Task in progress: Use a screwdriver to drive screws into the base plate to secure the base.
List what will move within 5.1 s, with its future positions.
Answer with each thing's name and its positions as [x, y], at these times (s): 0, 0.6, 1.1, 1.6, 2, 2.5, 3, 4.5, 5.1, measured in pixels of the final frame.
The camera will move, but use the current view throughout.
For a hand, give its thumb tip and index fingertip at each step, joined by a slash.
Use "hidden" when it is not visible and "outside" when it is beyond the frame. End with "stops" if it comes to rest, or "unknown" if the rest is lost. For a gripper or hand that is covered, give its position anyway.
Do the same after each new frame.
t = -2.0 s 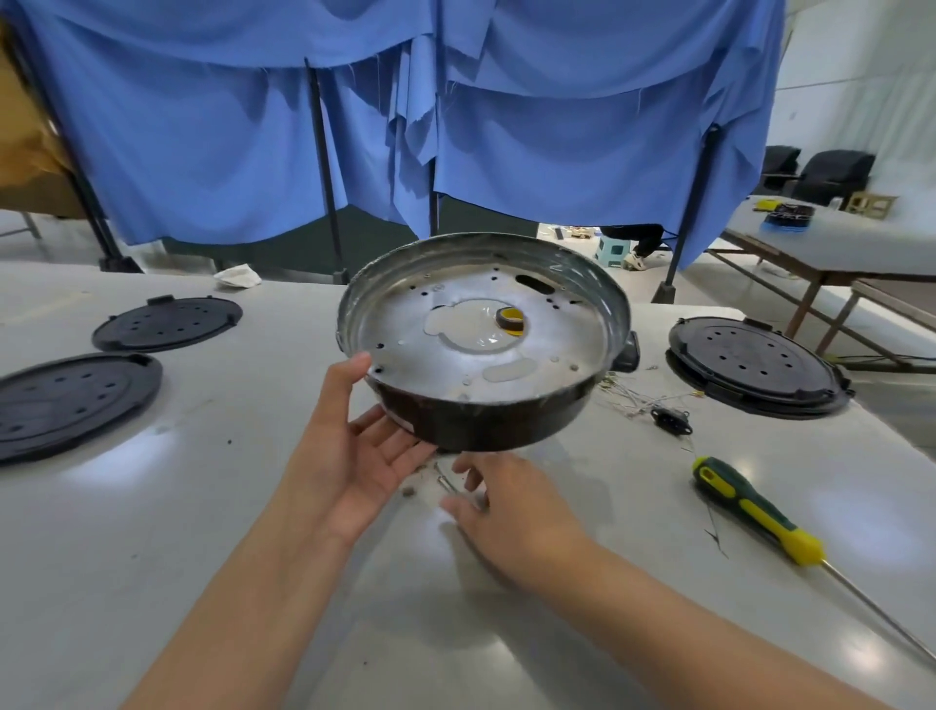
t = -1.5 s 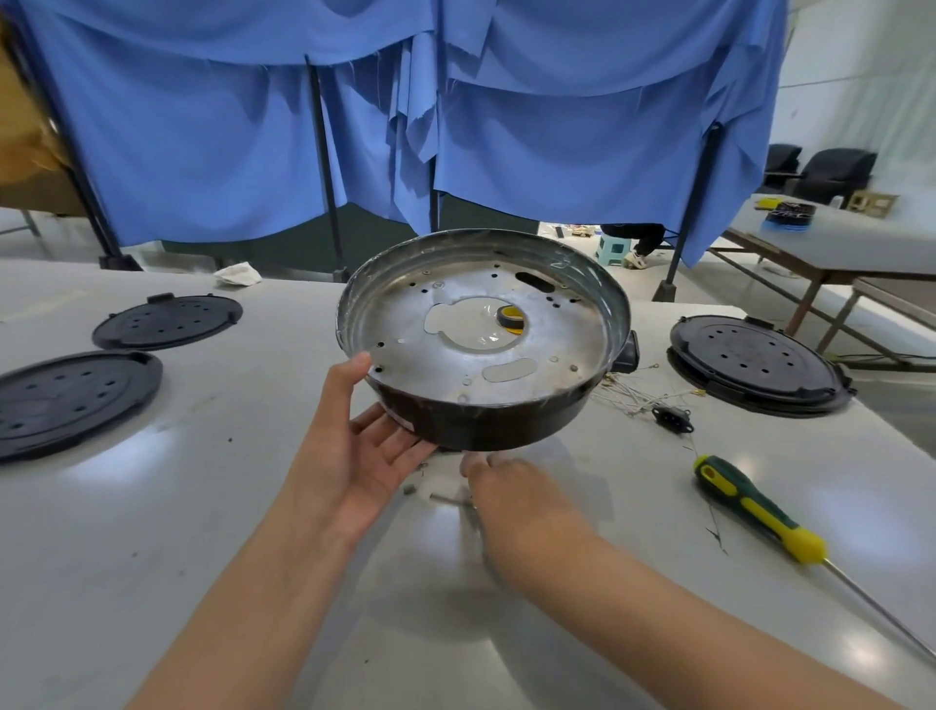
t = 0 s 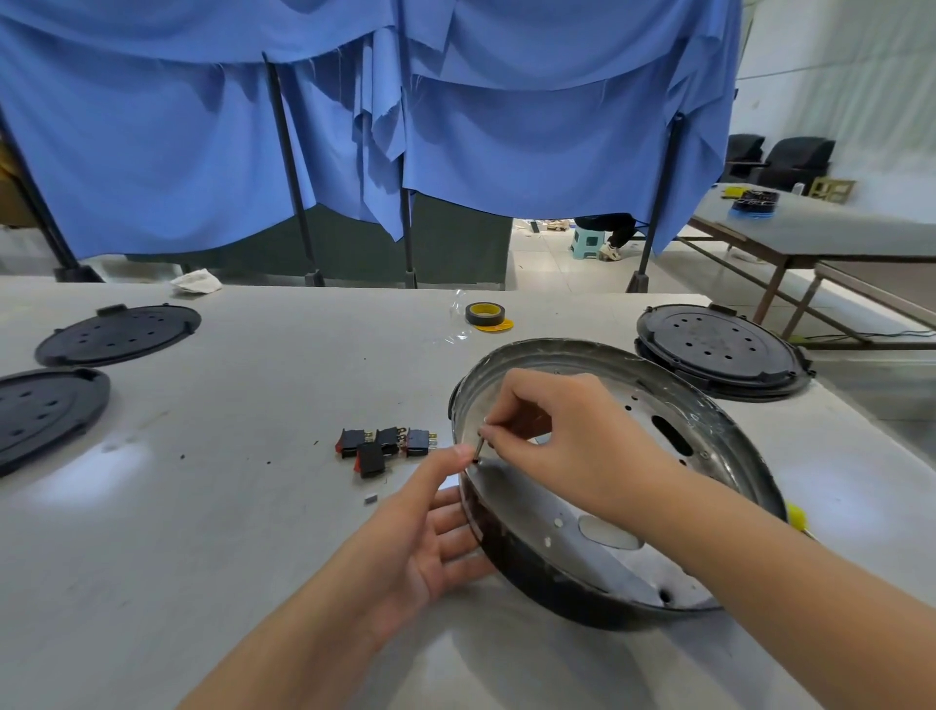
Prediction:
round black base with metal plate: [614, 489] [604, 494] [594, 484] [590, 484] [596, 487] [595, 488] [590, 491] [602, 485] [602, 486]
green and yellow screwdriver: [796, 517] [796, 517] [796, 517] [786, 512] [633, 366] [513, 450] [494, 430] [530, 300] [512, 312]
silver screw: [480, 447] [474, 460] [467, 462] [461, 462] [463, 458] hidden hidden [467, 461] [469, 463]
left hand: [479, 459]/[508, 492] [480, 459]/[505, 498] [469, 460]/[497, 503] [462, 457]/[490, 502] [462, 450]/[490, 499] [457, 436]/[498, 492] [459, 439]/[497, 495] [458, 442]/[494, 502] [461, 445]/[495, 503]
right hand: [488, 427]/[499, 432] [504, 418]/[490, 417] [713, 414]/[723, 430] [725, 465]/[733, 466] [578, 385]/[592, 385] [504, 471]/[510, 473] [480, 451]/[486, 454] [532, 264]/[526, 242] [511, 295]/[509, 242]

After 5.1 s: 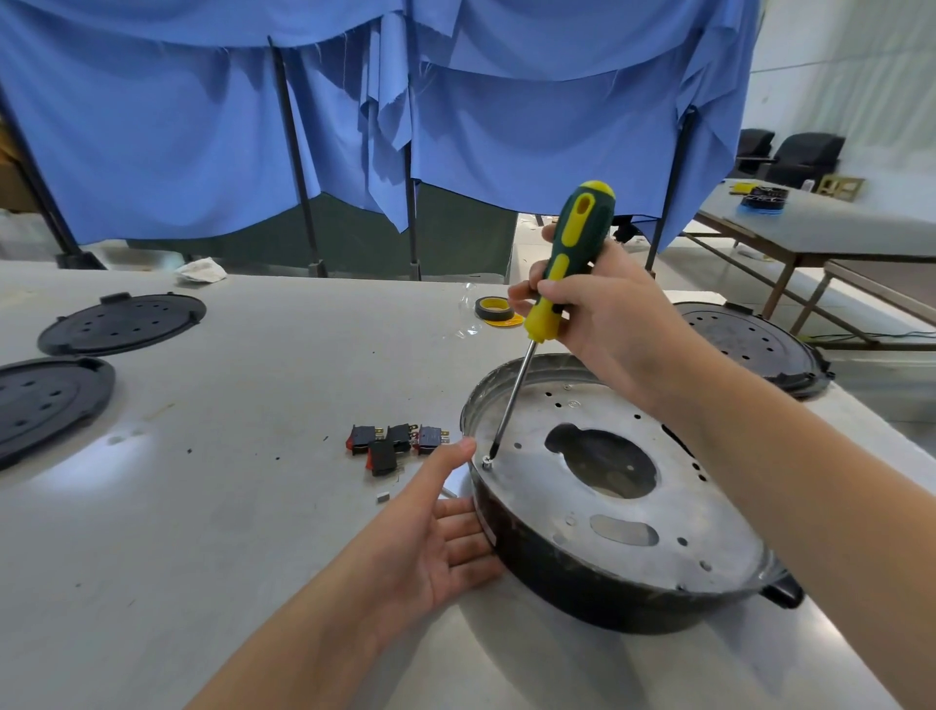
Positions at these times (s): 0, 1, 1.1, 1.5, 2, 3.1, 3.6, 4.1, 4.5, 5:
green and yellow screwdriver: [548, 310] [499, 306] [499, 303] [499, 315] [502, 321] [508, 324] [496, 323] [492, 325] [512, 327] [505, 324]
right hand: [534, 291]/[533, 236] [427, 310]/[501, 173] [447, 296]/[499, 170] [513, 187]/[498, 176] [494, 198]/[478, 220] [450, 186]/[541, 221] [472, 192]/[439, 207] [417, 217]/[444, 222] [434, 204]/[466, 221] [437, 207]/[482, 216]

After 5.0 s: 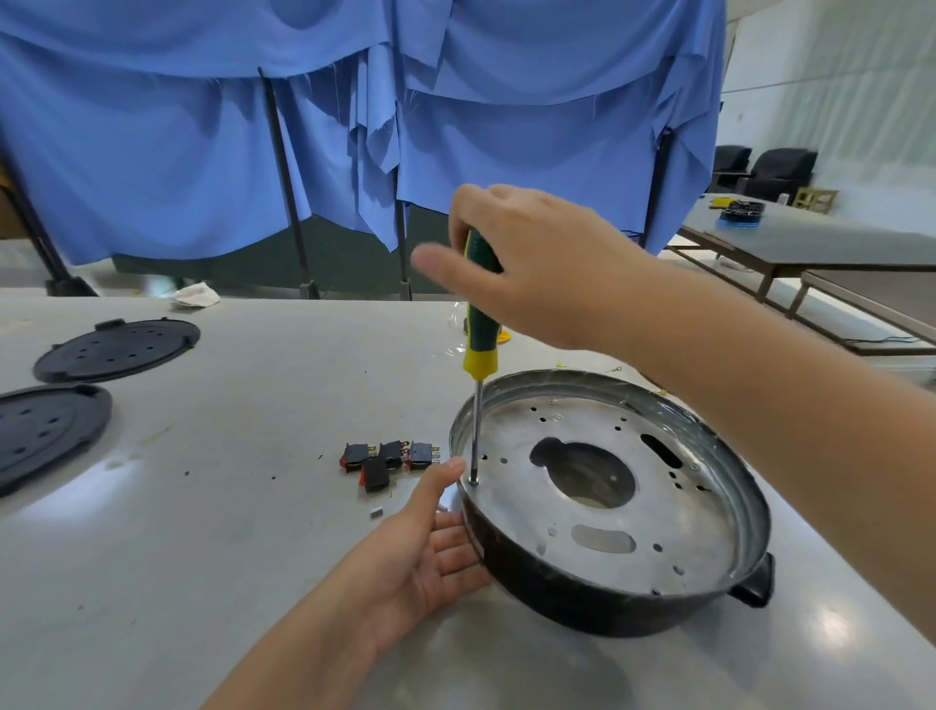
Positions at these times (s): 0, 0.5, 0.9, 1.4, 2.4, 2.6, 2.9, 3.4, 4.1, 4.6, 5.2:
green and yellow screwdriver: [481, 348] [469, 349] [474, 348] [472, 345] [488, 349] [480, 345] [490, 347] [492, 346] [512, 345] [486, 346] [502, 345]
right hand: [419, 244]/[461, 249] [446, 235]/[401, 224] [456, 231]/[422, 231] [458, 242]/[430, 212] [436, 255]/[476, 251] [475, 243]/[447, 207] [471, 224]/[463, 236] [455, 289]/[483, 268] [458, 331]/[469, 332] [478, 338]/[468, 329] [485, 330]/[482, 296]

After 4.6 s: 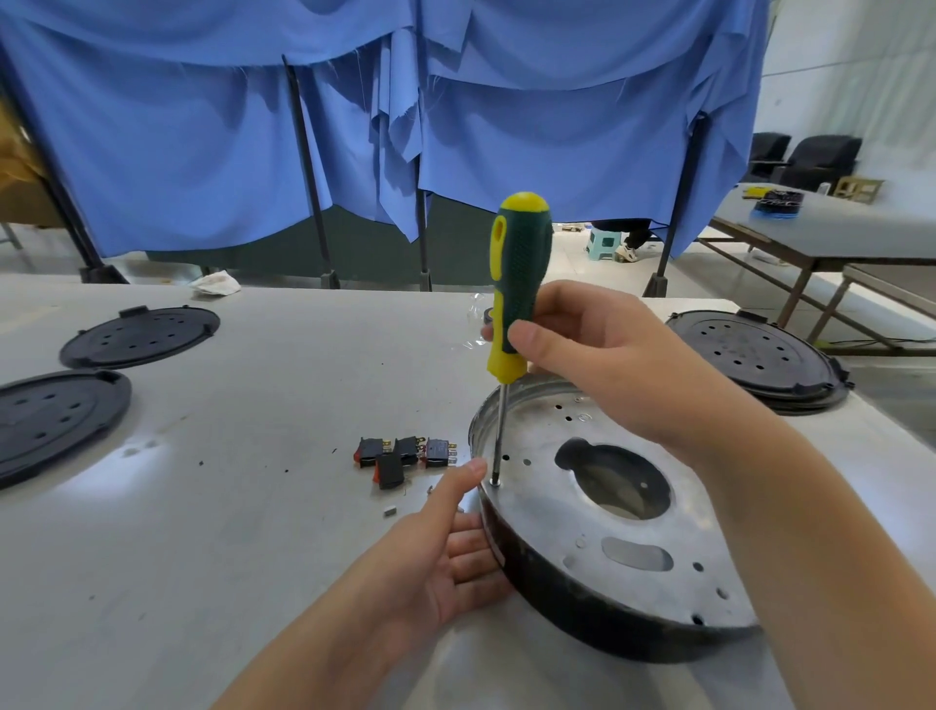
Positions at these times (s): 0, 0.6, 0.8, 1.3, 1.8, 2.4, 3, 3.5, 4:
green and yellow screwdriver: [510, 340] [528, 339] [522, 339] [533, 341] [540, 343] [518, 341] [513, 340] [520, 334] [507, 340]
right hand: [502, 331]/[491, 321] [509, 322]/[507, 285] [504, 342]/[499, 297] [506, 333]/[494, 304] [480, 339]/[539, 304] [480, 336]/[508, 313] [505, 339]/[487, 303] [479, 322]/[524, 307] [492, 342]/[480, 298]

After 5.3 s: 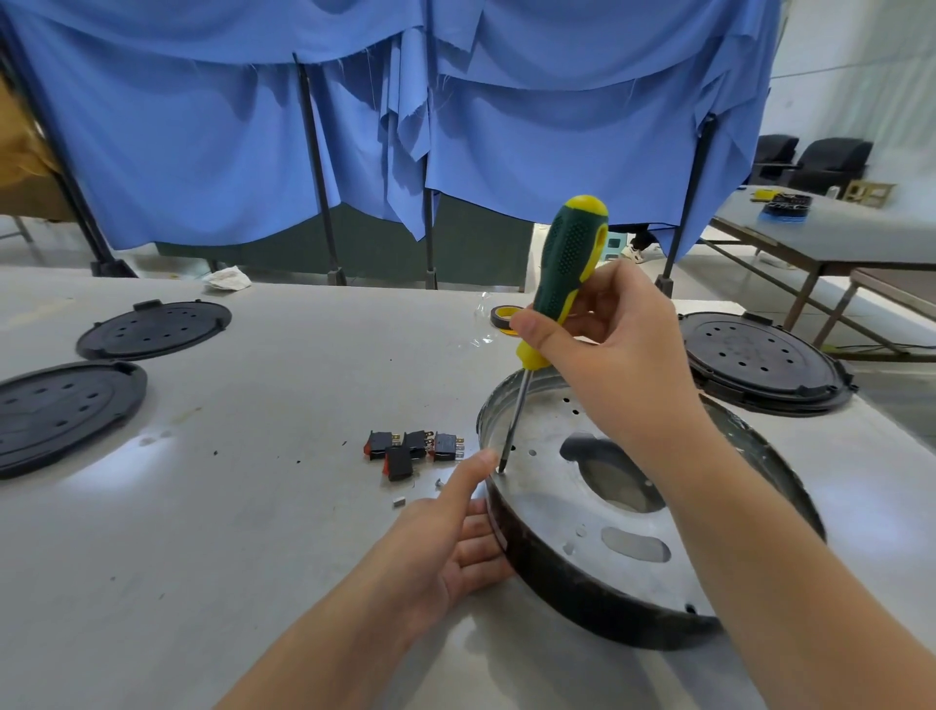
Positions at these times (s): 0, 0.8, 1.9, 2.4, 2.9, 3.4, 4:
round black base with metal plate: [641, 507] [641, 485] [602, 445] [616, 402] [695, 412] [703, 432] [704, 432]
green and yellow screwdriver: [543, 334] [768, 454] [663, 463] [712, 356] [931, 292] outside outside
silver screw: [500, 471] [512, 435] hidden hidden hidden hidden hidden
small metal nut: [398, 502] hidden [399, 502] [480, 492] [641, 424] [779, 414] [779, 413]
left hand: [504, 462]/[522, 512] [503, 451]/[514, 477] [396, 485]/[398, 472] [470, 494]/[476, 500] [613, 443]/[636, 432] [735, 436]/[752, 403] [735, 427]/[764, 401]
right hand: [508, 308]/[558, 290] [685, 506]/[682, 449] [595, 492]/[631, 475] [628, 378]/[665, 373] [801, 294]/[810, 284] [871, 349]/[836, 327] [850, 346]/[834, 327]

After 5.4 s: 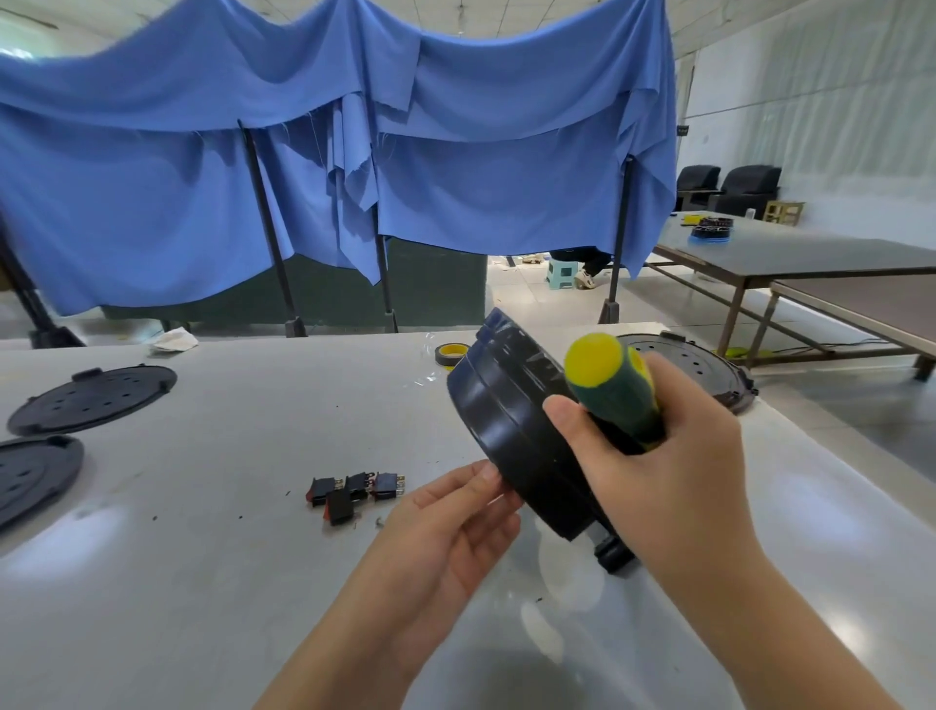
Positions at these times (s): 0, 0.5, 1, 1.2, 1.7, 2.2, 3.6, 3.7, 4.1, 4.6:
round black base with metal plate: [534, 427] [559, 436] [542, 454] [536, 458] [517, 473] [518, 470] [373, 403] [376, 402] [394, 404] [401, 411]
green and yellow screwdriver: [626, 403] [524, 458] [477, 503] [470, 516] [663, 479] [674, 461] [667, 500] stops
silver screw: [380, 521] [380, 521] hidden hidden hidden hidden [386, 528] [382, 535] [396, 541] hidden
left hand: [499, 481]/[524, 467] [465, 510]/[490, 509] [462, 487]/[493, 520] [476, 521]/[480, 498] [444, 482]/[465, 512] [440, 484]/[459, 516] [319, 433]/[348, 452] [322, 434]/[352, 454] [337, 440]/[367, 449] [346, 444]/[378, 455]
right hand: [551, 399]/[597, 418] [508, 448]/[516, 452] [469, 519]/[457, 488] [443, 540]/[448, 502] [599, 491]/[650, 466] [659, 474]/[679, 452] [389, 530]/[397, 522] [402, 525]/[397, 529] [406, 528]/[411, 510] [428, 554]/[405, 563]

